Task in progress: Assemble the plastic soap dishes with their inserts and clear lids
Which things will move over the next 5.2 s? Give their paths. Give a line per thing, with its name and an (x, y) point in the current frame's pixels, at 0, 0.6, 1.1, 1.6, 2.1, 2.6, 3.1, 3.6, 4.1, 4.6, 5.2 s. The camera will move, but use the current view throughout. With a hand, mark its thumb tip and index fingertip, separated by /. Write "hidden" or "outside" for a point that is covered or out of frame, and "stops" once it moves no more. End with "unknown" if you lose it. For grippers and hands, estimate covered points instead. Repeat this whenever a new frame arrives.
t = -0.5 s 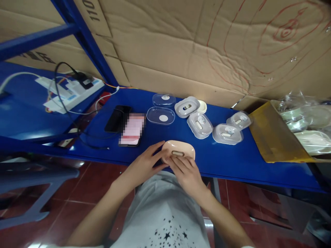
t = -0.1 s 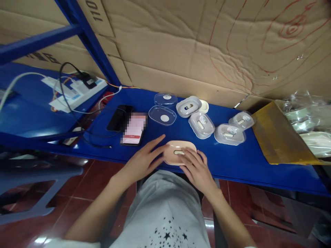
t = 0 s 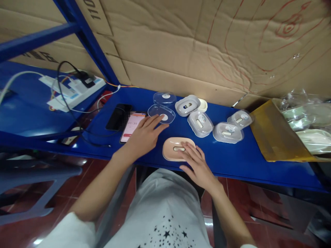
peach soap dish: (179, 149) (185, 148) (180, 147) (178, 149) (180, 145) (204, 132) (214, 127) stops
clear lid with sticker: (161, 114) (184, 130) (183, 144) (178, 146) (180, 142) (205, 130) (214, 125) stops
grey slotted soap dish insert: (187, 105) (187, 105) (187, 105) (187, 105) (187, 105) (184, 108) (169, 128) (170, 125) (180, 135) stops
cream soap dish base: (202, 105) (202, 105) (202, 105) (202, 105) (202, 105) (202, 105) (196, 104) (180, 139) (180, 142) hidden hidden
left hand: (157, 134)/(169, 127) (180, 145)/(176, 146) (170, 155)/(161, 132) (172, 159)/(174, 144) (172, 155)/(176, 139) (181, 118)/(183, 115) (163, 140)/(165, 138) (157, 127)/(158, 124) (166, 131)/(168, 127) (172, 151)/(172, 135) (165, 110)/(168, 97)
right hand: (183, 165)/(178, 151) (185, 159)/(199, 132) (193, 158)/(190, 140) (189, 159)/(182, 145) (185, 157)/(184, 142) (201, 138)/(212, 130) (191, 115)/(191, 106) (186, 144)/(188, 127) (185, 149)/(185, 130) (185, 148)/(183, 134) (188, 144)/(186, 130)

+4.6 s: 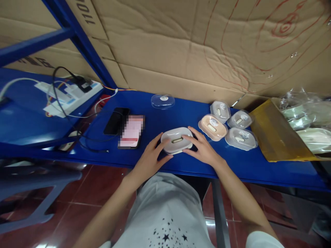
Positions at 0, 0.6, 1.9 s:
clear lid with sticker: (163, 101) (164, 101) (182, 136)
left hand: (171, 154)/(170, 138) (163, 112)/(165, 99) (179, 148)/(178, 135)

